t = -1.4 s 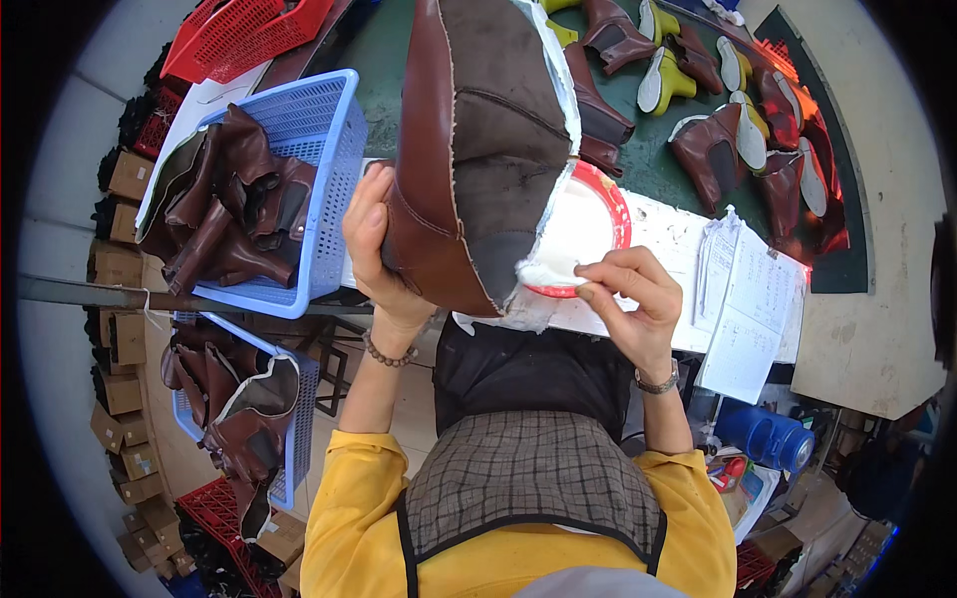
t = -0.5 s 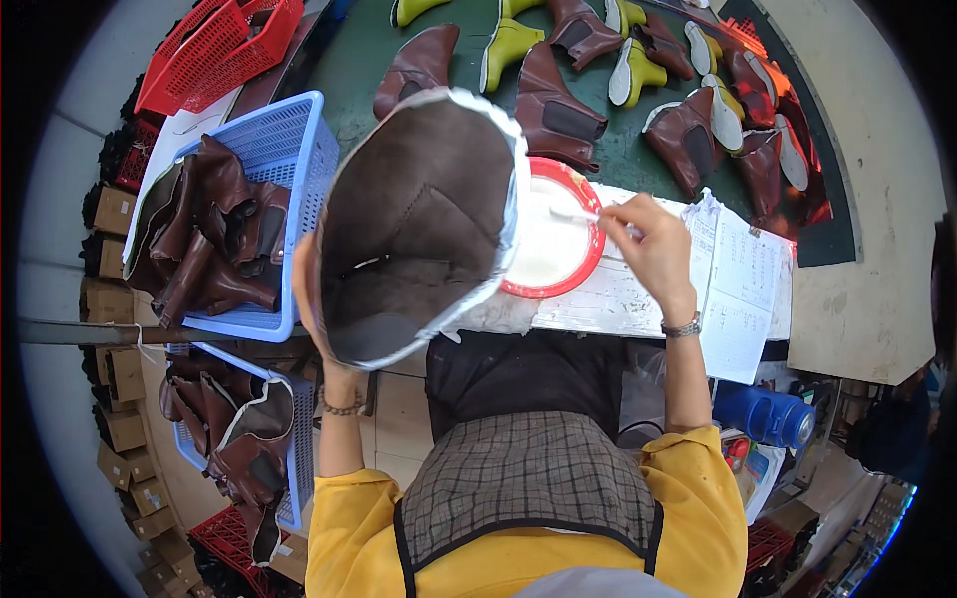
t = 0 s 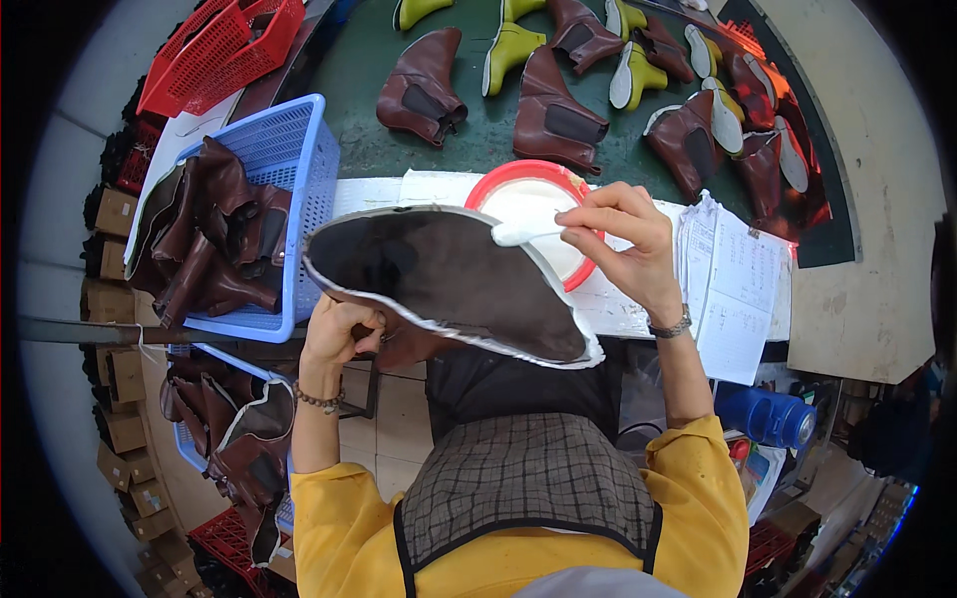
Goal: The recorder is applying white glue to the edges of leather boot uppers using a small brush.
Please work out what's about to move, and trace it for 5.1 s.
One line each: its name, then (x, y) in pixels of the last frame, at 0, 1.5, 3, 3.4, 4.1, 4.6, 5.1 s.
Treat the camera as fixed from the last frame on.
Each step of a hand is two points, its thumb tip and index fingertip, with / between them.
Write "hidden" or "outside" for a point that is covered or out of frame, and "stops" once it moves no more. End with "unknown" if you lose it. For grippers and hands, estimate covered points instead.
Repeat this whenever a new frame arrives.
small white glue brush: (538, 233) (508, 231) (629, 231) (640, 211) (645, 195) (683, 190) (575, 229)
brown leather boot upper: (449, 287) (415, 169) (440, 4) (443, 9) (448, 18) stops
brown leather boot upper: (254, 460) (254, 460) (254, 460) (254, 460) (254, 460) (200, 401) (473, 378)
left hand: (371, 320)/(370, 311) (396, 238)/(328, 216) (413, 26)/outside outside (259, 459)/(210, 428) (238, 471)/(223, 461) (278, 455)/(322, 326)
right hand: (574, 236)/(573, 219) (548, 248)/(544, 226) (626, 257)/(628, 251) (635, 240)/(634, 235) (641, 218)/(640, 215) (645, 214)/(640, 200) (518, 302)/(501, 281)

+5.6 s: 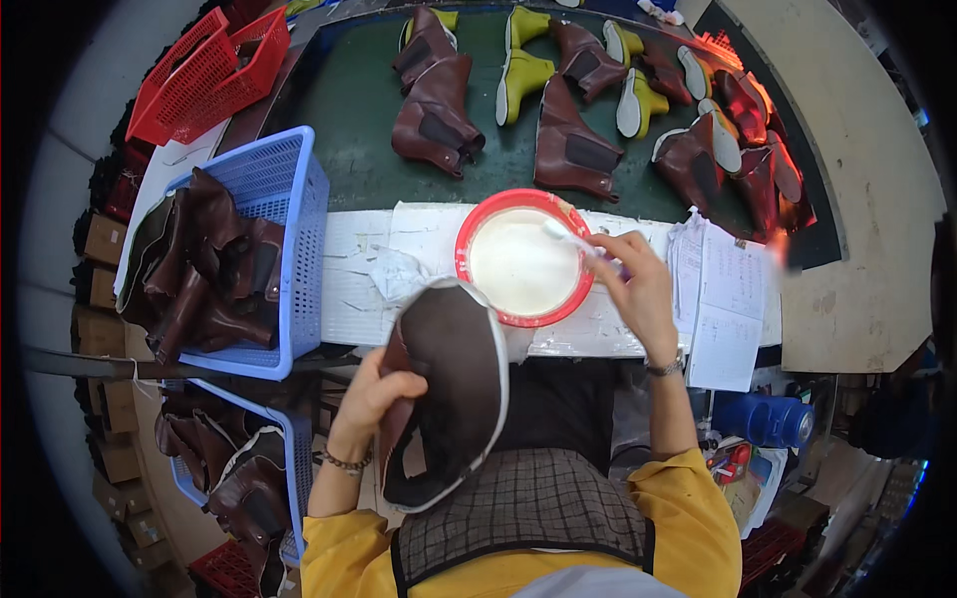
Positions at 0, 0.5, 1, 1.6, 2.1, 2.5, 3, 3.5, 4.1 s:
small white glue brush: (583, 247) (561, 259) (531, 292) (576, 263) (583, 253) (543, 228) (525, 291) (566, 259) (557, 270)
brown leather boot upper: (444, 392) (438, 376) (430, 308) (383, 253) (384, 247) (448, 272) (413, 203) (408, 217) (407, 319)
left hand: (425, 378)/(436, 347) (432, 340)/(446, 331) (390, 284)/(398, 261) (400, 332)/(351, 243) (396, 324)/(341, 264) (431, 362)/(410, 326) (439, 295)/(368, 255) (411, 305)/(343, 224) (314, 349)/(312, 317)
right hand: (584, 264)/(590, 242) (582, 271)/(580, 254) (553, 295)/(552, 278) (592, 270)/(594, 261) (602, 264)/(604, 255) (563, 241)/(564, 228) (553, 297)/(555, 278) (592, 265)/(591, 258) (577, 274)/(577, 261)

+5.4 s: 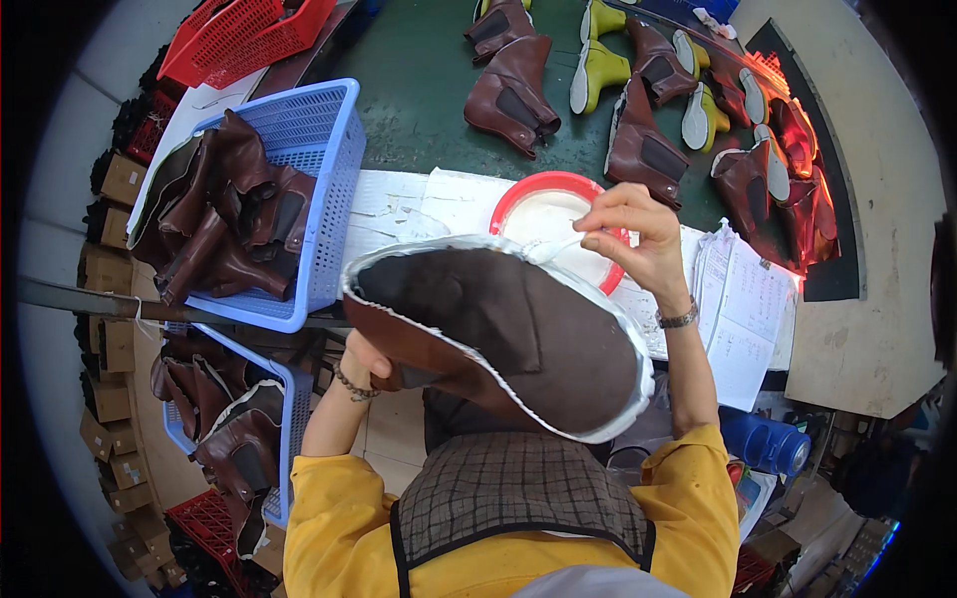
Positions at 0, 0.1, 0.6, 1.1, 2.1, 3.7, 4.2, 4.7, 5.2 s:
small white glue brush: (565, 245) (577, 247) (646, 204) (657, 214) (646, 205) (543, 257) (541, 287) (607, 235) (556, 263)
brown leather boot upper: (493, 332) (481, 320) (422, 193) (408, 75) (371, 108) (409, 107) stops
brown leather boot upper: (193, 254) (193, 254) (193, 254) (193, 254) (193, 254) (426, 378) (470, 399) (460, 320) (457, 291)
left hand: (397, 357)/(450, 285) (373, 368)/(416, 291) (370, 259)/(393, 202) (394, 89)/(397, 85) (355, 138)/(358, 140) (206, 405)/(222, 315) (499, 421)/(521, 320) (481, 296)/(472, 280) (477, 249)/(475, 233)
right hand: (581, 249)/(583, 232) (592, 253)/(595, 237) (653, 225)/(639, 224) (659, 234)/(646, 236) (648, 223)/(635, 225) (518, 309)/(502, 297) (535, 328)/(536, 306) (627, 250)/(625, 236) (580, 271)/(578, 258)

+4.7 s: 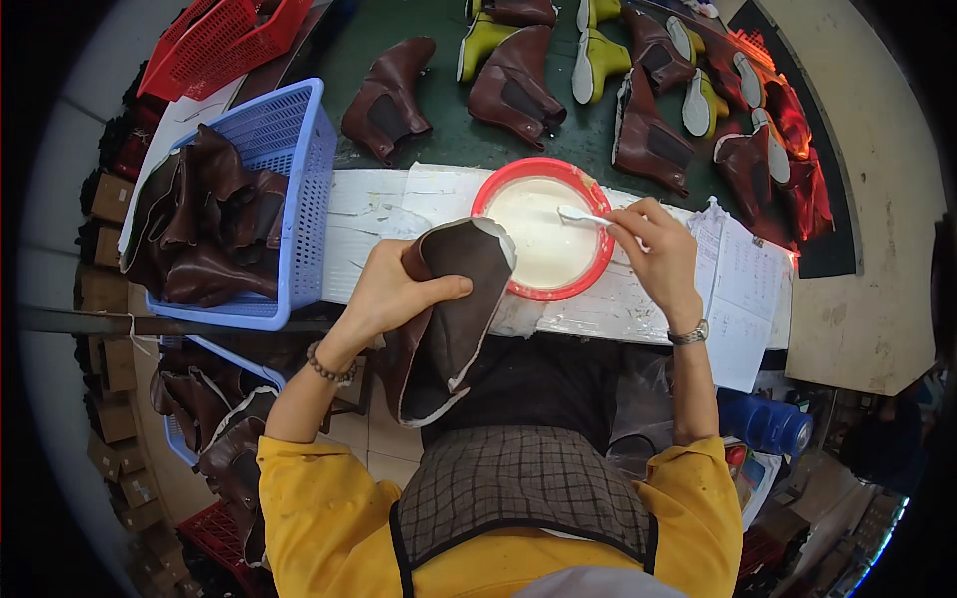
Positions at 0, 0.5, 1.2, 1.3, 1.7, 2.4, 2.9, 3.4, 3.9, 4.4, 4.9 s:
small white glue brush: (592, 220) (539, 251) (540, 188) (532, 200) (523, 234) (451, 282) (585, 213) (577, 231) (590, 191) (567, 260) (586, 235)
brown leather boot upper: (449, 314) (444, 285) (431, 256) (426, 299) (428, 295) (411, 177) (390, 197) (479, 221) (493, 250) (480, 174) (412, 175)
left hand: (464, 289)/(455, 274) (455, 242)/(454, 225) (418, 217)/(410, 194) (424, 262)/(421, 243) (427, 262)/(427, 235) (418, 246)/(343, 164) (404, 269)/(360, 210) (441, 303)/(451, 233) (451, 324)/(461, 261) (463, 257)/(437, 184) (393, 266)/(383, 234)
right hand: (613, 234)/(611, 220) (565, 258)/(562, 244) (557, 219)/(547, 193) (556, 215)/(548, 197) (549, 239)/(545, 221) (456, 285)/(443, 255) (579, 241)/(593, 208) (609, 244)/(608, 231) (615, 210)/(617, 194) (592, 274)/(595, 256) (610, 249)/(610, 240)

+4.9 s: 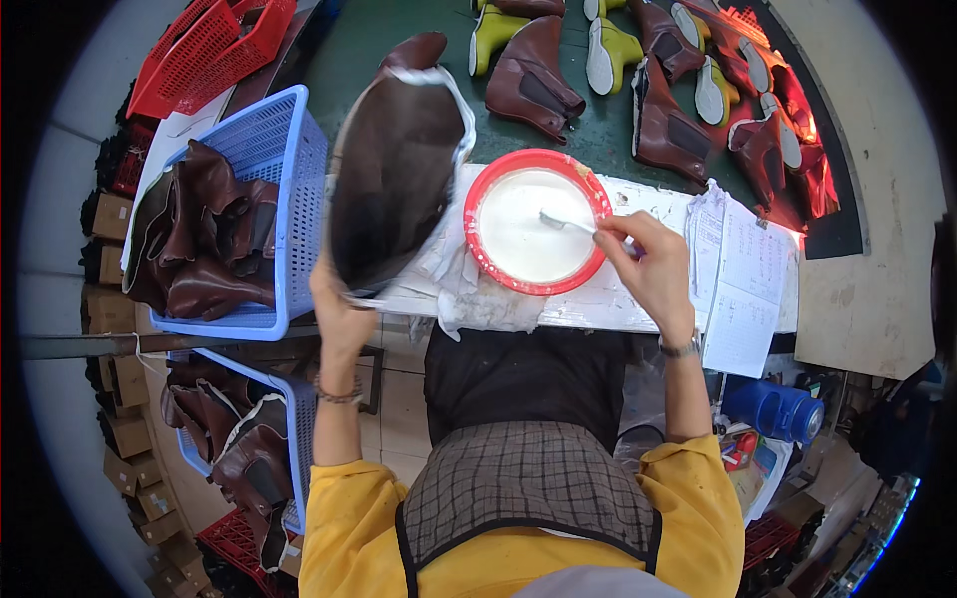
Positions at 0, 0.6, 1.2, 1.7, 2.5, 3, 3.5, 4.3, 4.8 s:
small white glue brush: (577, 227) (558, 225) (528, 224) (484, 228) (632, 187) (646, 186) (636, 184) (527, 212) (521, 250)
brown leather boot upper: (398, 179) (401, 269) (484, 303) (518, 321) outside (433, 17) stops
brown leather boot upper: (153, 229) (153, 229) (153, 229) (153, 229) (153, 229) (157, 218) (147, 176) (444, 323) (379, 325)
left hand: (384, 273)/(370, 242) (353, 309)/(365, 269) (397, 343)/(419, 303) (424, 370)/(479, 340) (386, 28)/(393, 10) (212, 148)/(194, 136) (127, 233)/(117, 189) (388, 335)/(405, 311) (388, 301)/(389, 264)
right hand: (602, 240)/(602, 231) (590, 233)/(588, 218) (570, 223)/(562, 209) (532, 207)/(523, 191) (631, 211)/(625, 205) (645, 212)/(640, 206) (637, 208)/(630, 200) (454, 256)/(439, 224) (501, 273)/(516, 250)

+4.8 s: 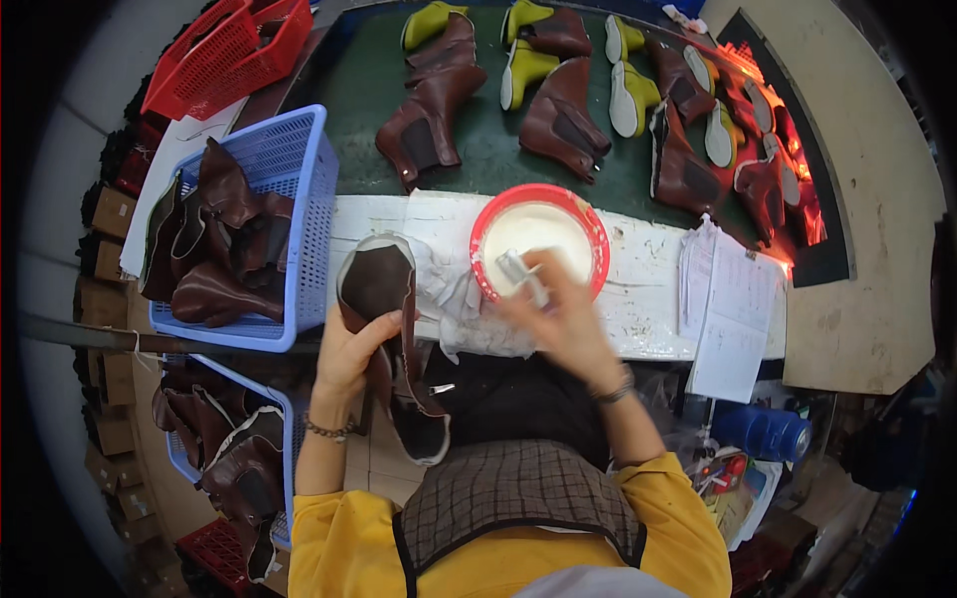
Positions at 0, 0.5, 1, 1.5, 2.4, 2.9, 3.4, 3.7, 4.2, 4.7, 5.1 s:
small white glue brush: (526, 280) (582, 236) (535, 272) (446, 295) (587, 257) (589, 235) (571, 265) (545, 304) (581, 261) (576, 277) (538, 262)
brown leather boot upper: (392, 341) (451, 340) (444, 310) (420, 231) (466, 234) (507, 270) (480, 241) (469, 203) (407, 265) (426, 291) (474, 334)
left hand: (399, 320)/(400, 285) (464, 307)/(465, 288) (457, 269)/(459, 252) (412, 174)/(396, 150) (442, 311)/(423, 247) (466, 356)/(478, 319) (458, 316)/(428, 253) (449, 275)/(419, 227) (376, 344)/(377, 298) (333, 375)/(356, 315) (406, 384)/(445, 340)
right hand: (507, 300)/(522, 279) (604, 255)/(602, 241) (562, 278)/(558, 263) (453, 315)/(451, 289) (603, 257)/(604, 249) (612, 249)/(614, 237) (589, 275)/(593, 258) (573, 311)/(574, 295) (602, 262)/(604, 256) (593, 282)/(597, 270) (569, 259)/(570, 247)

